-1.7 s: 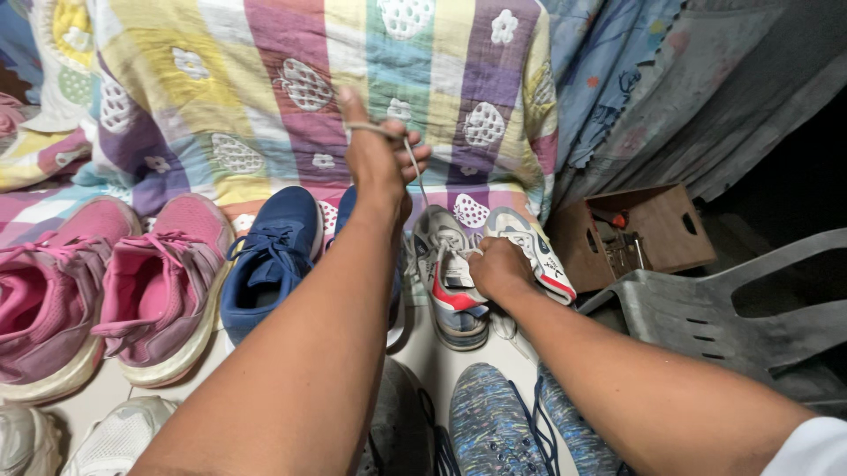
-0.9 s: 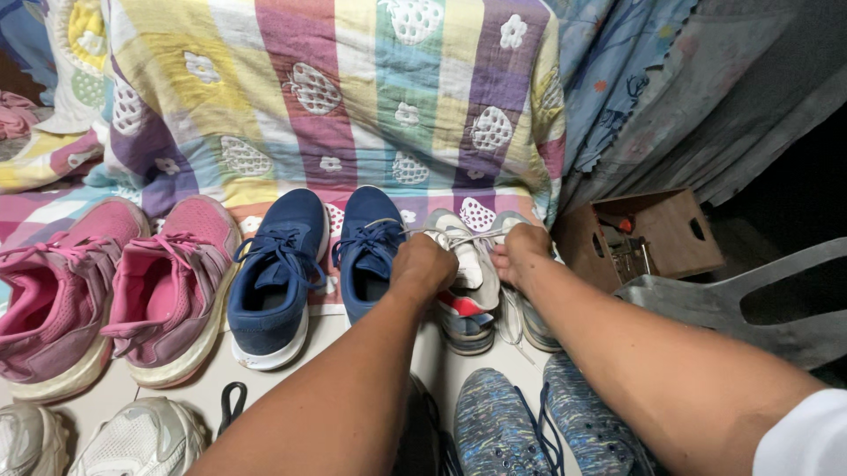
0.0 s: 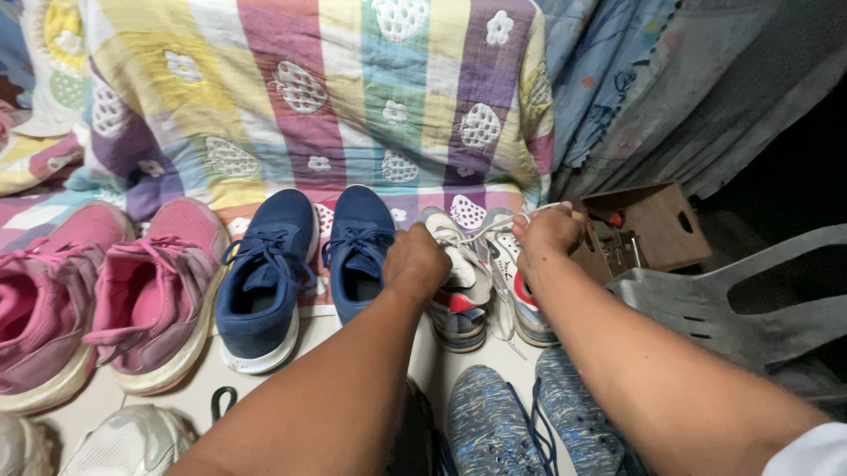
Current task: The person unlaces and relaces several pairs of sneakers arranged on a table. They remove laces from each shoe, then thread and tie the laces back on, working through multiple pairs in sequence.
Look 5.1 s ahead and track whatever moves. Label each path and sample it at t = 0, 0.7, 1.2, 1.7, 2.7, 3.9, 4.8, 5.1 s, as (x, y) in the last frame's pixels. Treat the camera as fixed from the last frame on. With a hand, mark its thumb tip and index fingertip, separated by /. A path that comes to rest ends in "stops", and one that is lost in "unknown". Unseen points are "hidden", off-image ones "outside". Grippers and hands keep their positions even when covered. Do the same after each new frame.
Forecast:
white shoelace: (492, 229) (459, 241) (460, 243) (432, 233) (435, 238) (445, 247) (446, 237) (443, 239)
left hand: (433, 253)/(423, 238) (446, 253)/(449, 239) (449, 274)/(454, 249) (380, 179)/(403, 215) (449, 251)/(444, 241) (436, 262)/(423, 252) (433, 251)/(419, 250) (439, 249)/(418, 252)
right hand: (565, 202)/(545, 209) (464, 266)/(473, 222) (476, 247)/(475, 243) (479, 252)/(486, 245) (443, 231)/(444, 237) (462, 248)/(461, 244) (461, 234)/(467, 204) (446, 245)/(448, 238)

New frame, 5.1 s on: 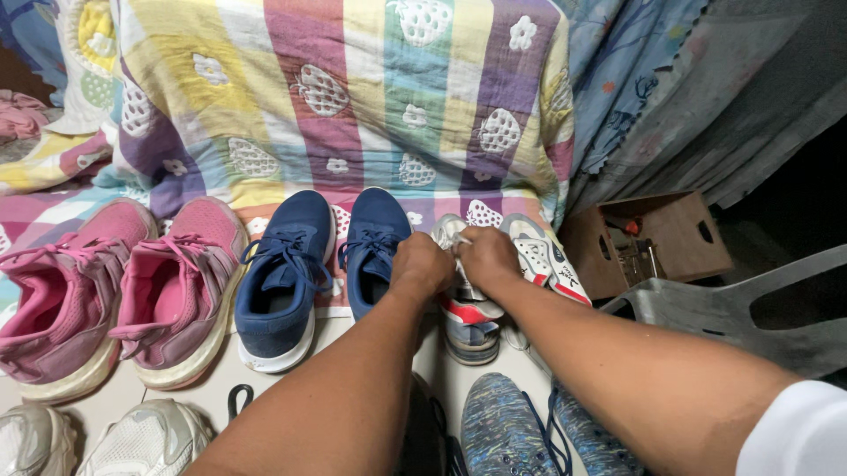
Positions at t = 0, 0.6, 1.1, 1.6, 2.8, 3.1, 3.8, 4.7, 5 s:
white shoelace: (457, 242) (505, 230) (460, 250) (440, 232) (467, 250) (436, 228) (405, 223) (463, 244) (475, 252)
left hand: (452, 251)/(432, 254) (451, 252)/(430, 248) (446, 251)/(436, 259) (419, 194)/(435, 199) (451, 252)/(440, 244) (422, 190)/(418, 198) (335, 115)/(341, 123) (442, 242)/(426, 241) (449, 291)/(438, 270)
right hand: (459, 248)/(462, 241) (549, 205)/(542, 205) (466, 263)/(486, 223) (455, 252)/(466, 270) (475, 265)/(481, 257) (464, 274)/(478, 261) (489, 255)/(493, 263) (486, 253)/(492, 257) (499, 238)/(501, 249)

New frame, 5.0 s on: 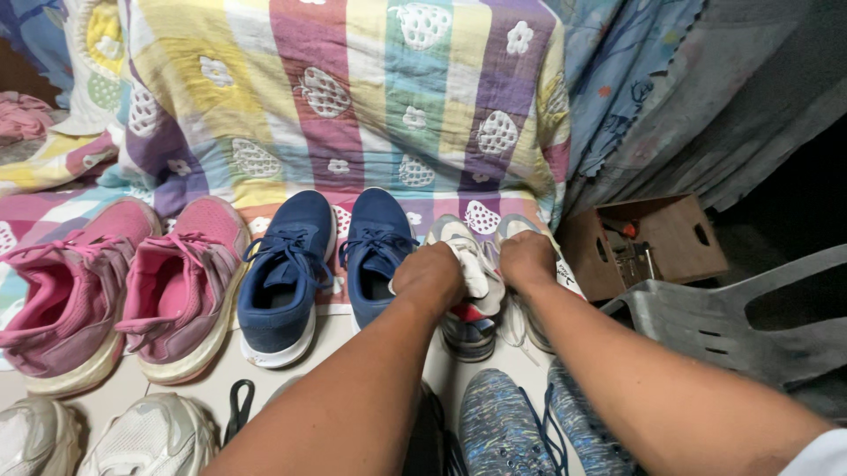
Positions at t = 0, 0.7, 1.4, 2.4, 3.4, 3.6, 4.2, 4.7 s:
white shoelace: (479, 251) (446, 264) (406, 263) (399, 258) (431, 262) (470, 246) (473, 222) (442, 216)
left hand: (453, 289)/(443, 268) (409, 249)/(404, 245) (347, 262)/(346, 257) (345, 269)/(340, 262) (371, 238)/(366, 234) (430, 263)/(399, 192) (426, 233)/(418, 238) (411, 190)/(407, 202)
right hand: (503, 238)/(504, 249) (471, 273)/(490, 274) (489, 274)/(489, 251) (479, 279)/(485, 258) (493, 228)/(489, 237) (484, 220)/(479, 228) (522, 212)/(516, 212) (444, 236)/(441, 247)

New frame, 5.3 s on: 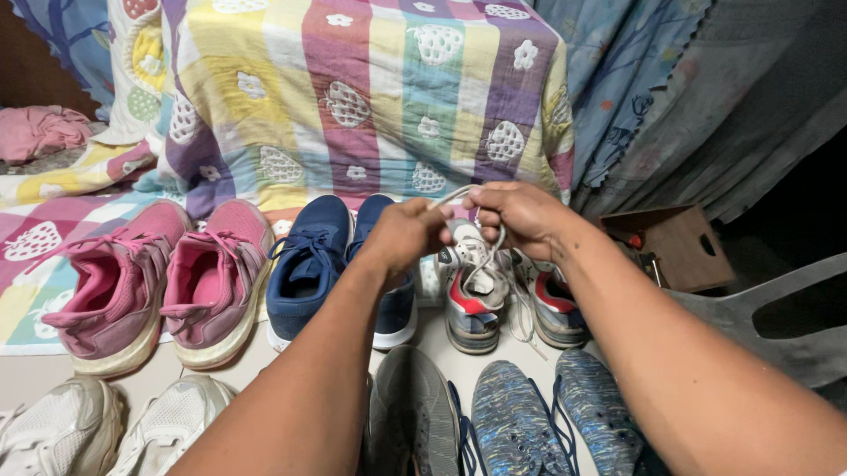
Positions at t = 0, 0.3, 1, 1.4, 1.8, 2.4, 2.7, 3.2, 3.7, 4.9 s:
white shoelace: (470, 212) (443, 213) (459, 207) (442, 215) (460, 206) (474, 180) (470, 167) (414, 156) (427, 259) (450, 243)
left hand: (449, 208)/(449, 225) (421, 186)/(433, 202) (422, 191)/(424, 195) (385, 158)/(389, 163) (461, 212)/(468, 202) (480, 209)/(484, 203) (464, 194)/(464, 204) (360, 89)/(383, 97) (365, 204)/(341, 205) (451, 273)/(452, 273)
right hand: (471, 196)/(462, 211) (460, 210)/(449, 224) (465, 207)/(466, 214) (467, 232)/(469, 236) (468, 185)/(463, 189) (501, 133)/(495, 138) (505, 131)/(499, 135) (435, 192)/(426, 194) (475, 226)/(472, 238) (462, 201)/(461, 209)

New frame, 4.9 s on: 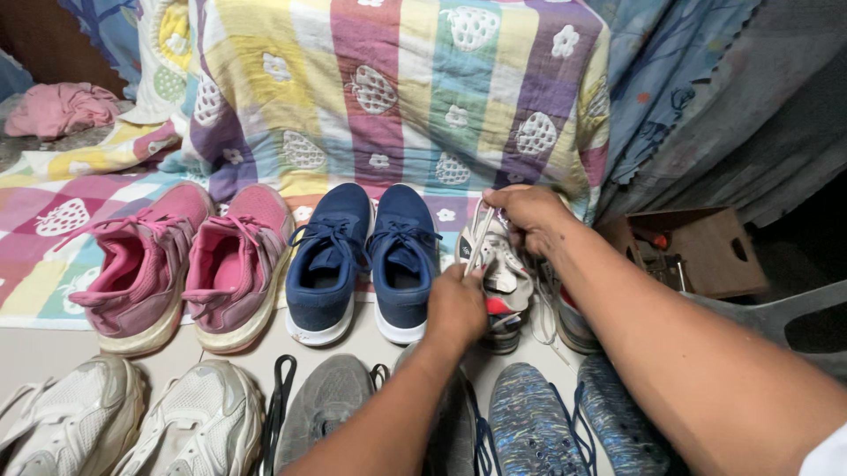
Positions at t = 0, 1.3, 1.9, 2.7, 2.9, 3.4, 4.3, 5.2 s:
white shoelace: (476, 238) (432, 274) (431, 273) (430, 307) stops
navy blue shoelace: (401, 235) (401, 235) (401, 235) (395, 233) (406, 229) (415, 229) (388, 223) (405, 235)
left hand: (475, 269)/(475, 268) (466, 332)/(456, 305) (474, 332)/(467, 315) (390, 234)/(385, 225) (388, 224)/(384, 226) (419, 228)/(418, 217) (385, 163)/(387, 173) (407, 244)/(404, 225)
right hand: (489, 194)/(488, 203) (442, 249)/(444, 252) (445, 226)/(441, 223) (413, 233)/(416, 235) (431, 224)/(432, 228) (431, 230)/(430, 232) (430, 239)/(428, 231) (422, 250)/(423, 244)

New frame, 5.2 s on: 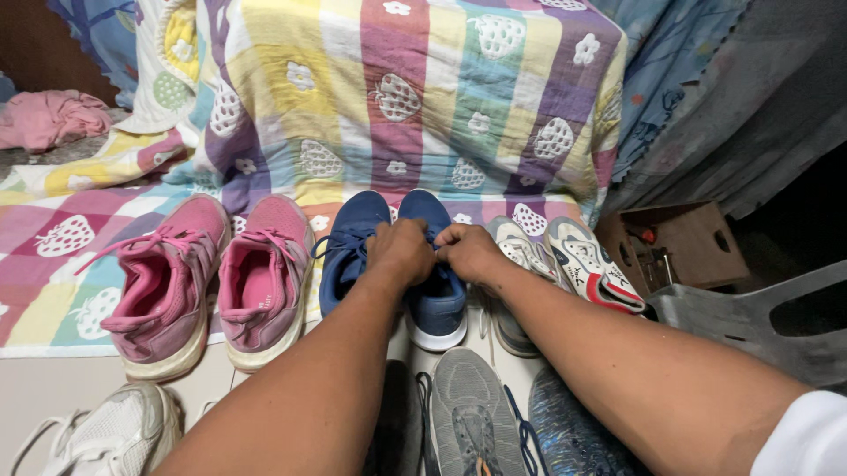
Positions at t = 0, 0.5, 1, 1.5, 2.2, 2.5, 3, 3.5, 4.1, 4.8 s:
navy blue shoelace: (431, 243) (411, 236) (434, 243) (435, 240) (439, 246) (440, 244) (426, 247) (440, 251) (424, 241) (410, 228)
left hand: (431, 251)/(424, 231) (378, 177)/(390, 181) (397, 213)/(382, 184) (407, 222)/(403, 222) (353, 179)/(319, 167) (424, 247)/(429, 233) (392, 220)/(400, 224) (428, 249)/(430, 237) (377, 200)/(374, 198) (360, 179)/(372, 192)
right hand: (439, 256)/(439, 249) (442, 241)/(443, 247) (452, 238)/(452, 247) (450, 236)/(444, 224) (528, 224)/(518, 233) (456, 234)/(459, 223) (445, 253)/(451, 256) (449, 250)/(454, 251) stops

